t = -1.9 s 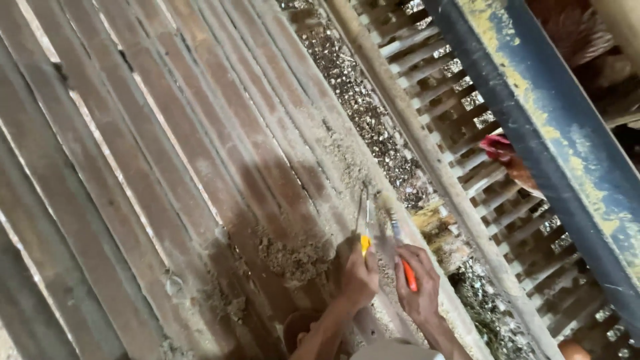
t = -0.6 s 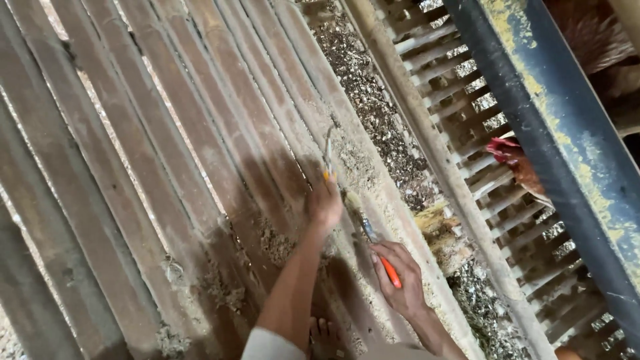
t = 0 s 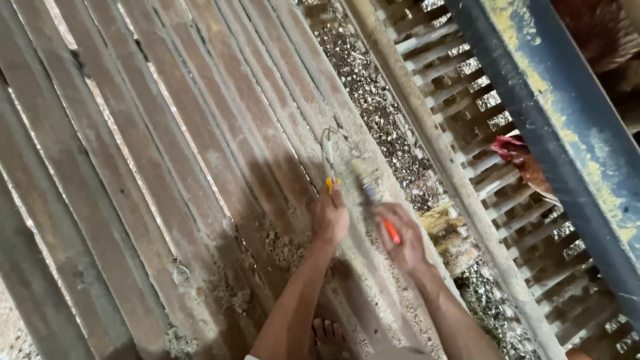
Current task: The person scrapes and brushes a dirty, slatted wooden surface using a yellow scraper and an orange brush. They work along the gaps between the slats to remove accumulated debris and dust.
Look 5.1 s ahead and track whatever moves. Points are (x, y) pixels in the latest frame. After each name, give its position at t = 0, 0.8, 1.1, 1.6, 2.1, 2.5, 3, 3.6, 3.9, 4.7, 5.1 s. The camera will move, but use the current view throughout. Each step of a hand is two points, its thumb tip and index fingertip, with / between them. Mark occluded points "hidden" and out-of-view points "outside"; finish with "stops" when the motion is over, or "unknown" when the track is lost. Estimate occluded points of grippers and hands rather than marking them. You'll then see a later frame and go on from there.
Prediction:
yellow-handled metal scraper: (330, 177) (351, 211) (348, 200) (343, 181) (351, 168) (341, 142) (344, 148) (356, 181) (344, 157) (380, 198) (344, 192)
orange-handled paintbrush: (375, 203) (395, 230) (395, 236) (381, 215) (399, 213) (402, 201) (381, 108) (365, 117) (363, 124) (372, 126) (339, 111)
left hand: (334, 186)/(336, 194) (356, 222)/(360, 228) (352, 213)/(346, 205) (350, 197)/(346, 191) (359, 184)/(353, 184) (350, 149)/(333, 148) (347, 162)/(341, 161) (365, 199)/(355, 189) (353, 178)/(344, 169) (384, 208)/(383, 212) (347, 198)/(352, 198)
right hand: (379, 221)/(370, 211) (392, 247)/(388, 236) (393, 254)/(390, 242) (381, 237)/(376, 223) (392, 235)/(388, 224) (390, 216)/(388, 210) (369, 122)/(371, 107) (361, 123)/(361, 115) (363, 131)/(367, 123) (366, 129)/(370, 122) (349, 135)/(343, 125)

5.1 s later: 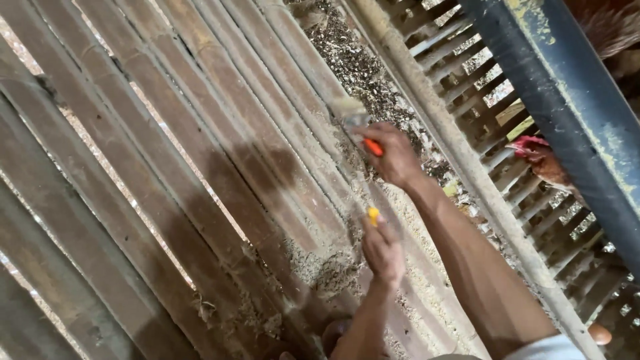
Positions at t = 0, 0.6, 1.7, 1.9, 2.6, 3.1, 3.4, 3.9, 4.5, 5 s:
yellow-handled metal scraper: (371, 208) (312, 169) (326, 132) (330, 155) (364, 196) (378, 205) (373, 196) (321, 157) (368, 178) (366, 172)
orange-handled paintbrush: (360, 128) (341, 136) (382, 177) (388, 184) (391, 185) (398, 184) (399, 183) (357, 132) (414, 194) (413, 198)
left hand: (377, 215)/(378, 213) (323, 184)/(332, 186) (337, 145)/(342, 158) (339, 162)/(345, 170) (377, 208)/(386, 210) (395, 221)/(398, 219) (385, 208)/(387, 215) (329, 165)/(330, 166) (382, 189)/(370, 189) (376, 184)/(363, 172)
right hand: (373, 151)/(365, 141) (336, 145)/(332, 149) (381, 191)/(380, 190) (386, 207)/(381, 193) (388, 199)/(381, 187) (393, 196)/(385, 188) (396, 195)/(387, 184) (356, 152)/(349, 145) (409, 216)/(404, 205) (413, 214)/(404, 204)

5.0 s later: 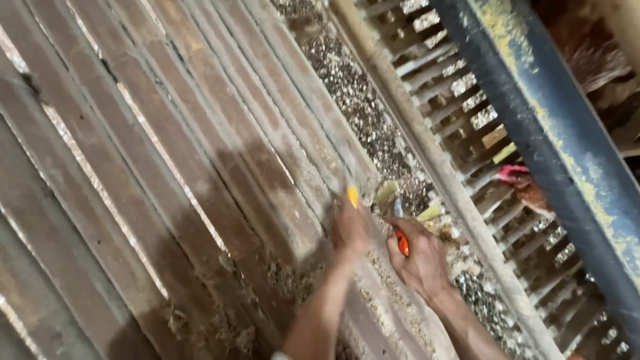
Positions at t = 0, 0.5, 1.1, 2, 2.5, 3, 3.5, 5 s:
yellow-handled metal scraper: (351, 188) (362, 226) (358, 184) (370, 214) (371, 207) (391, 227) (391, 238) (395, 267)
orange-handled paintbrush: (395, 217) (398, 227) (385, 233) (418, 256) (415, 246) (419, 251) (434, 264) (435, 279)
left hand: (360, 201)/(348, 187) (370, 237)/(366, 241) (373, 198)/(366, 203) (372, 225)/(381, 244) (375, 221)/(371, 222) (405, 247)/(397, 250) (403, 260)/(397, 265) (407, 283)/(395, 290)
right hand: (394, 234)/(386, 223) (395, 251)/(384, 240) (394, 266)/(379, 250) (416, 280)/(407, 264) (412, 268)/(405, 252) (412, 274)/(406, 256) (421, 277)/(421, 268) (427, 293)/(420, 290)

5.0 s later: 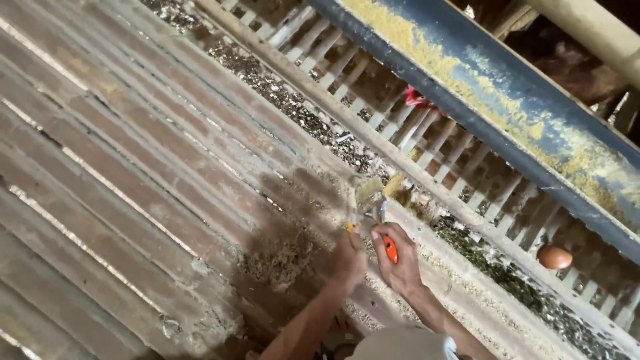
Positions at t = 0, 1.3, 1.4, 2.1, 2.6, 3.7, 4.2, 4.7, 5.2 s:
yellow-handled metal scraper: (350, 222) (328, 218) (327, 221) (318, 221) (308, 222) (335, 223) (342, 220) (330, 210) (316, 199)
orange-handled paintbrush: (379, 220) (350, 193) (354, 197) (358, 232) (356, 228) (368, 215) stops
left hand: (361, 232)/(359, 243) (334, 230)/(322, 216) (334, 233)/(321, 220) (326, 234)/(334, 248) (318, 235)/(323, 240) (347, 241)/(324, 227) (352, 236)/(330, 224) (331, 228)/(322, 215) (323, 212)/(317, 213)
right hand: (374, 235)/(369, 234) (350, 215)/(343, 206) (353, 218)/(348, 203) (376, 264)/(348, 241) (368, 257)/(350, 245) (377, 237)/(363, 225) (376, 241)/(364, 230) (381, 240)/(366, 230) (375, 241)/(364, 229)

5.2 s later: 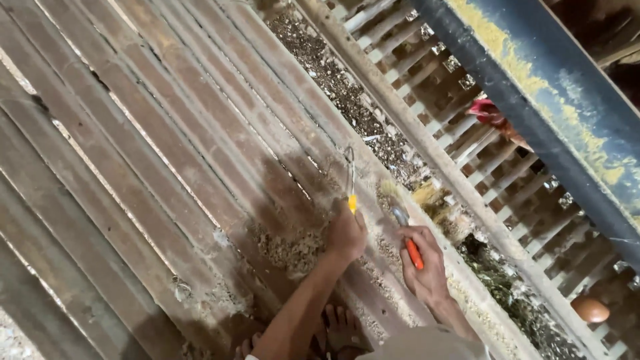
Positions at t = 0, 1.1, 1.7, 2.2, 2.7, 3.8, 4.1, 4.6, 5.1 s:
yellow-handled metal scraper: (352, 195) (301, 171) (280, 163) (270, 159) (250, 132) (247, 156) (245, 163) (235, 165) (217, 177)
orange-handled paintbrush: (403, 225) (332, 144) (317, 126) (291, 87) (301, 107) (319, 168) (275, 99) (305, 141) (295, 173)
left hand: (358, 209)/(350, 209) (318, 187)/(312, 181) (296, 178)/(288, 174) (286, 171)/(287, 170) (259, 141)/(263, 147) (256, 161)/(264, 165) (253, 167)/(267, 174) (243, 170)/(258, 176) (230, 183)/(237, 186)
right hand: (406, 250)/(397, 235) (330, 152)/(326, 150) (314, 133)/(322, 137) (286, 89)/(293, 98) (298, 105)/(312, 117) (315, 175)/(313, 172) (279, 91)/(275, 99) (304, 140)/(300, 141) (291, 180)/(294, 183)

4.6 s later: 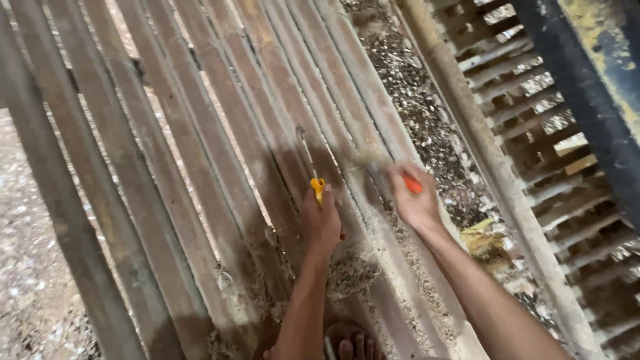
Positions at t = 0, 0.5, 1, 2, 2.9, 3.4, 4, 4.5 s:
yellow-handled metal scraper: (316, 179) (299, 187) (287, 187) (318, 261) (172, 207) (194, 216) (215, 238) (168, 319)
orange-handled paintbrush: (388, 171) (370, 200) (380, 225) (289, 138) (253, 191) (249, 237) (238, 189) (246, 284)
left hand: (326, 186)/(333, 193) (314, 198)/(311, 199) (296, 195)/(304, 201) (326, 269)/(331, 268) (183, 218)/(181, 233) (201, 225)/(209, 226) (220, 250)/(219, 243) (181, 328)/(192, 322)
right hand: (388, 171)/(382, 170) (365, 207)/(366, 210) (381, 238)/(373, 232) (290, 146)/(283, 134) (239, 201)/(251, 188) (260, 248)/(256, 242) (249, 218)/(240, 200) (263, 308)/(265, 306)

